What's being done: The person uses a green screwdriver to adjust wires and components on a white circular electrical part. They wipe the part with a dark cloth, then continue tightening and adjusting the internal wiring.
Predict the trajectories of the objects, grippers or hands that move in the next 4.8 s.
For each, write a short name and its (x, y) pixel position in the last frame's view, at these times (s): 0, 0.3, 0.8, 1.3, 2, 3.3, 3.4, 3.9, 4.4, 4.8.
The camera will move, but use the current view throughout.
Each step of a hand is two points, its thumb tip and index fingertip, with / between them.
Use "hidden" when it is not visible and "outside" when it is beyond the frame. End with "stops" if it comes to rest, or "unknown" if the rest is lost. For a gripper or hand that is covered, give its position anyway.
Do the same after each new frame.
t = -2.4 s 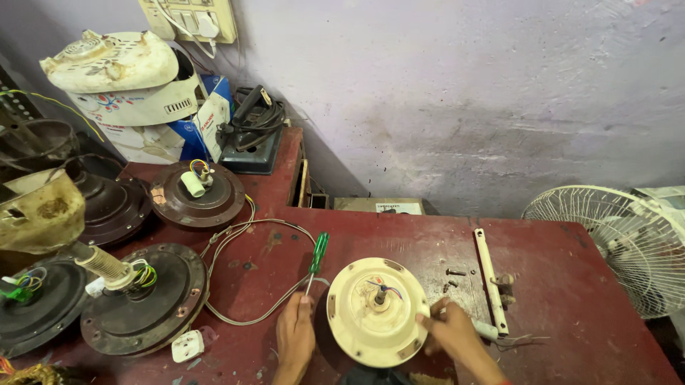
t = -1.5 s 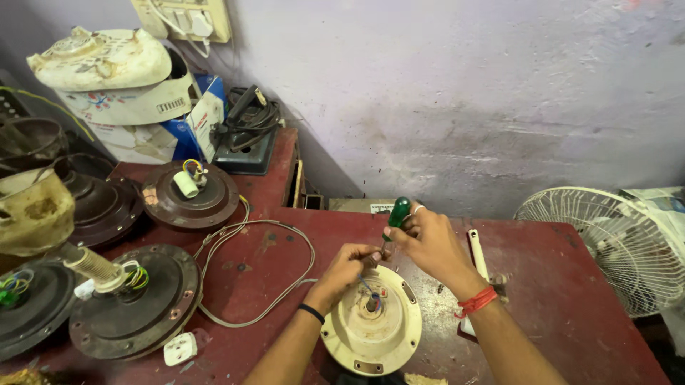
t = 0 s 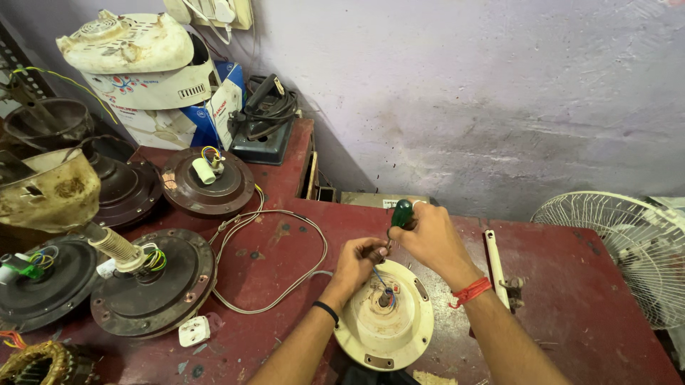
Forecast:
cream round fan motor: (383, 315) (382, 316) (381, 316) (383, 314) (379, 315) (383, 320) (384, 321) (382, 321) (383, 320) (387, 329)
left hand: (386, 251)/(389, 247) (385, 252)/(389, 250) (386, 253)/(390, 247) (371, 259)/(372, 256) (370, 264)/(373, 255) (393, 256)/(395, 251) (394, 257)/(394, 250) (393, 258)/(391, 252) (393, 253)/(389, 243) (382, 242)/(380, 235)
right hand: (395, 230)/(402, 223) (391, 222)/(394, 207) (395, 214)/(394, 213) (396, 190)/(398, 212) (388, 190)/(391, 213) (395, 230)/(388, 226) (389, 227)/(391, 216) (395, 225)/(395, 214) (399, 230)/(384, 220) (413, 202)/(415, 196)

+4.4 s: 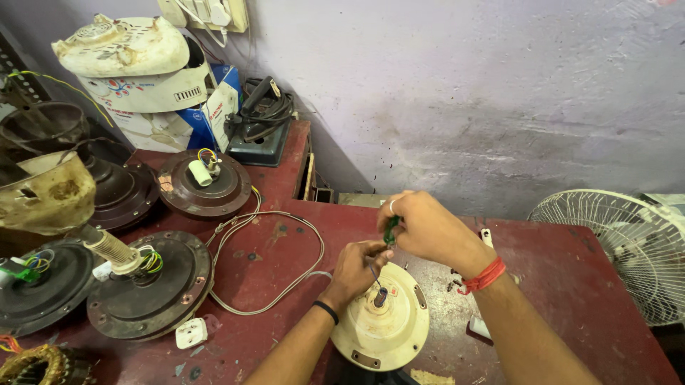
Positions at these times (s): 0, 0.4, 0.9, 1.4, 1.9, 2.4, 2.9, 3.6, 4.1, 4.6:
green-handled screwdriver: (389, 238) (390, 225) (300, 266) (280, 287) stops
dark cloth: (370, 378) (370, 378) (370, 378) (370, 378) (363, 377) (439, 303) (367, 282) (369, 298) (423, 235) (449, 238)
left hand: (390, 252)/(385, 242) (379, 241)/(377, 234) (289, 291)/(287, 289) (282, 323)/(262, 307) (339, 380)/(336, 377) (339, 227)/(356, 229) (367, 225)/(368, 205) (379, 204)/(381, 195) (350, 200)/(431, 205) (457, 299)/(450, 286)
right hand: (395, 228)/(381, 219) (409, 201)/(411, 195) (385, 264)/(390, 263) (414, 257)/(415, 253) (448, 287)/(456, 282) (417, 298)/(430, 277) (384, 314)/(365, 282) (350, 318)/(361, 279) (426, 210)/(425, 200) (445, 221)/(438, 233)

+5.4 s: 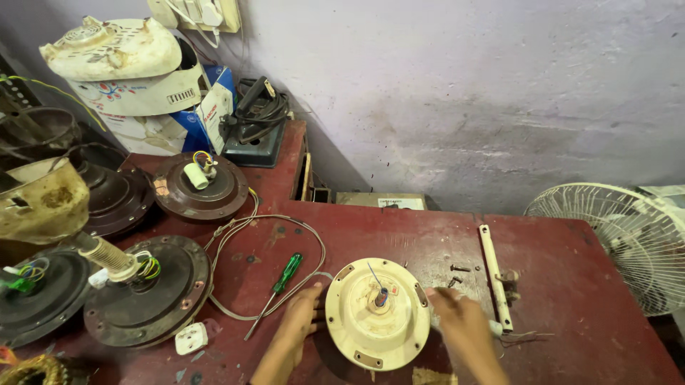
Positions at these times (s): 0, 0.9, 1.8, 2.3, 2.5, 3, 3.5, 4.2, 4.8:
green-handled screwdriver: (278, 289) (278, 289) (278, 289) (278, 289) (278, 289) (293, 280) (378, 291) (479, 331) (485, 336)
cream round fan motor: (378, 313) (377, 276) (377, 300) (378, 299) (376, 301) (371, 305) (371, 305) (356, 307) (360, 307)
left hand: (318, 285)/(328, 292) (324, 265)/(332, 264) (346, 318)/(338, 260) (344, 319)/(339, 268) (334, 294)/(332, 265) (297, 284)/(294, 275) (369, 288)/(379, 266) (392, 328)/(393, 289) (395, 328)/(395, 289)
right hand: (433, 295)/(437, 294) (411, 296)/(419, 272) (409, 339)/(405, 276) (409, 332)/(404, 277) (408, 335)/(406, 279) (416, 279)/(416, 259) (393, 292)/(380, 258) (521, 345)/(507, 319) (523, 349)/(506, 325)

